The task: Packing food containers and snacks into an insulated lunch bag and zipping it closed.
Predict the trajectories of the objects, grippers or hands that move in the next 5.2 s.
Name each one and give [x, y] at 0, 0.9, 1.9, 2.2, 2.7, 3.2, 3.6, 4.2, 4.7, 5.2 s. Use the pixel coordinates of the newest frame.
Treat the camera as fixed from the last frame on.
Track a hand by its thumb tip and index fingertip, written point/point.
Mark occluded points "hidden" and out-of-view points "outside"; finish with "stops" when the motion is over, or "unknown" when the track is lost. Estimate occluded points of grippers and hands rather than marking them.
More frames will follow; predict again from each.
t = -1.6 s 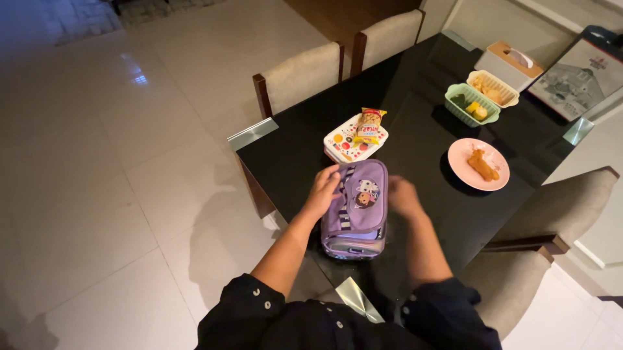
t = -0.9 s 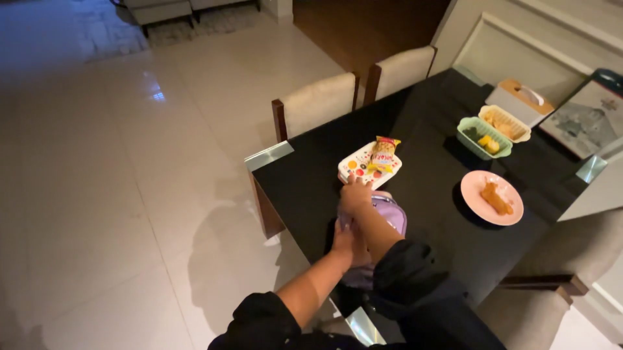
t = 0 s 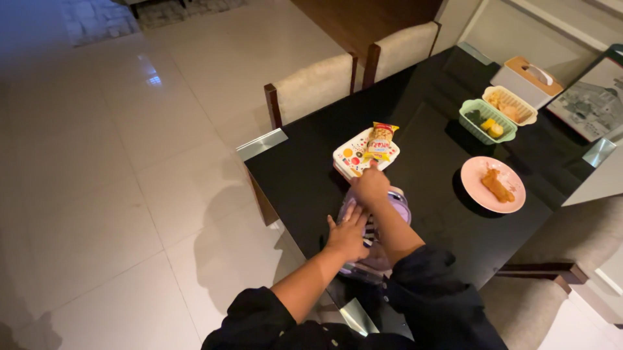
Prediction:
purple lunch bag: [374, 233] [398, 249] [378, 225] [378, 225] [373, 223] [367, 218] [363, 212] [362, 210] stops
left hand: [367, 252]/[369, 213] [416, 202]/[421, 196] [413, 233]/[418, 237] [411, 229]/[423, 228] [408, 221]/[421, 221] [383, 197]/[380, 181] [395, 233]/[394, 216] [397, 232]/[397, 213] [390, 226]/[394, 214] [387, 223]/[392, 208]
right hand: [353, 178]/[364, 179] [422, 194]/[427, 205] [422, 245]/[421, 248] [418, 246]/[424, 250] [405, 253]/[411, 255] [407, 243]/[414, 247] [359, 256]/[364, 253] [366, 259]/[368, 256] [381, 248]/[378, 252] [387, 236]/[389, 241]

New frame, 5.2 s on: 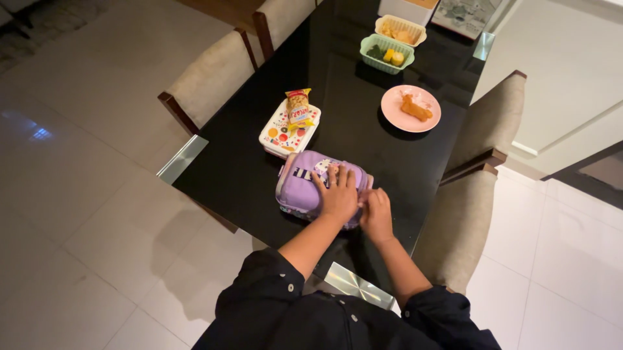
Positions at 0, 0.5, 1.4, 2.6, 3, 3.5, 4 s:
purple lunch bag: [323, 190] [324, 179] [336, 186] [330, 132] [337, 148] stops
left hand: [354, 187]/[352, 171] [359, 200]/[354, 190] [365, 214]/[367, 189] [331, 172]/[338, 163] [391, 214]/[396, 197] [478, 215]/[472, 198] [422, 174]/[410, 168]
right hand: [359, 199]/[362, 202] [361, 184]/[366, 187] [370, 170]/[372, 169] [343, 175]/[357, 156] [414, 203]/[412, 199] [499, 224]/[491, 218] [459, 161]/[452, 157]

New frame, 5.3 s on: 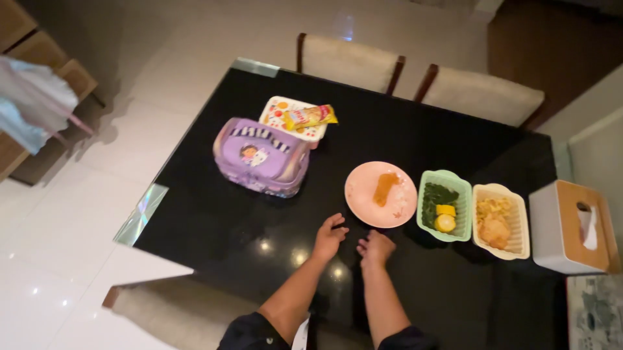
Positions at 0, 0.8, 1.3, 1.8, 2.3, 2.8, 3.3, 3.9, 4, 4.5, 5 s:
left hand: [345, 227]/[340, 213] [99, 238]/[99, 229] outside outside outside outside outside unknown
right hand: [372, 230]/[377, 233] [122, 231]/[127, 223] outside outside outside outside outside unknown

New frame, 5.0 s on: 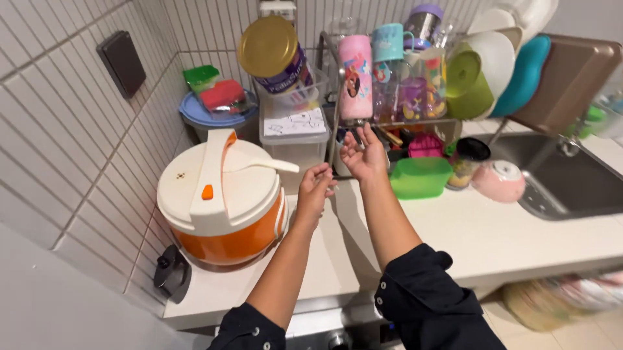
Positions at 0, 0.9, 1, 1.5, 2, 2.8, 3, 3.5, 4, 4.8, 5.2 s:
pink steel water bottle: [355, 79] [339, 154] [358, 230] outside outside hidden hidden outside outside outside outside
left hand: [330, 173]/[326, 165] [326, 215]/[330, 205] [309, 248]/[330, 232] outside outside unknown
right hand: [365, 124]/[356, 130] [359, 168]/[353, 175] [366, 186]/[356, 192] outside outside unknown

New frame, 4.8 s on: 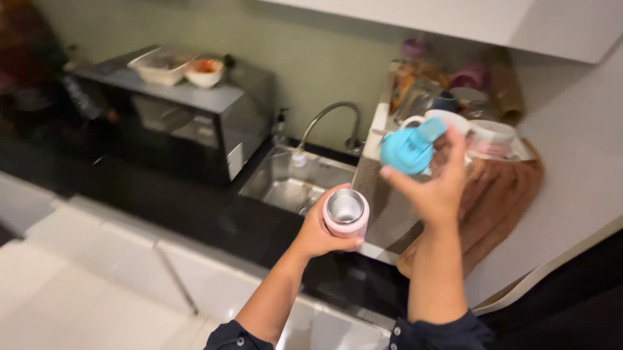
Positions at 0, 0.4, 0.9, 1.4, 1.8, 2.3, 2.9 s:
pink steel water bottle: [346, 215] [198, 299] outside hidden hidden hidden hidden
blue bottle lid: [410, 149] [206, 248] outside hidden hidden hidden hidden
left hand: [361, 247]/[347, 187] [223, 312]/[193, 272] outside unknown
right hand: [377, 171]/[441, 124] [219, 244]/[234, 222] outside unknown

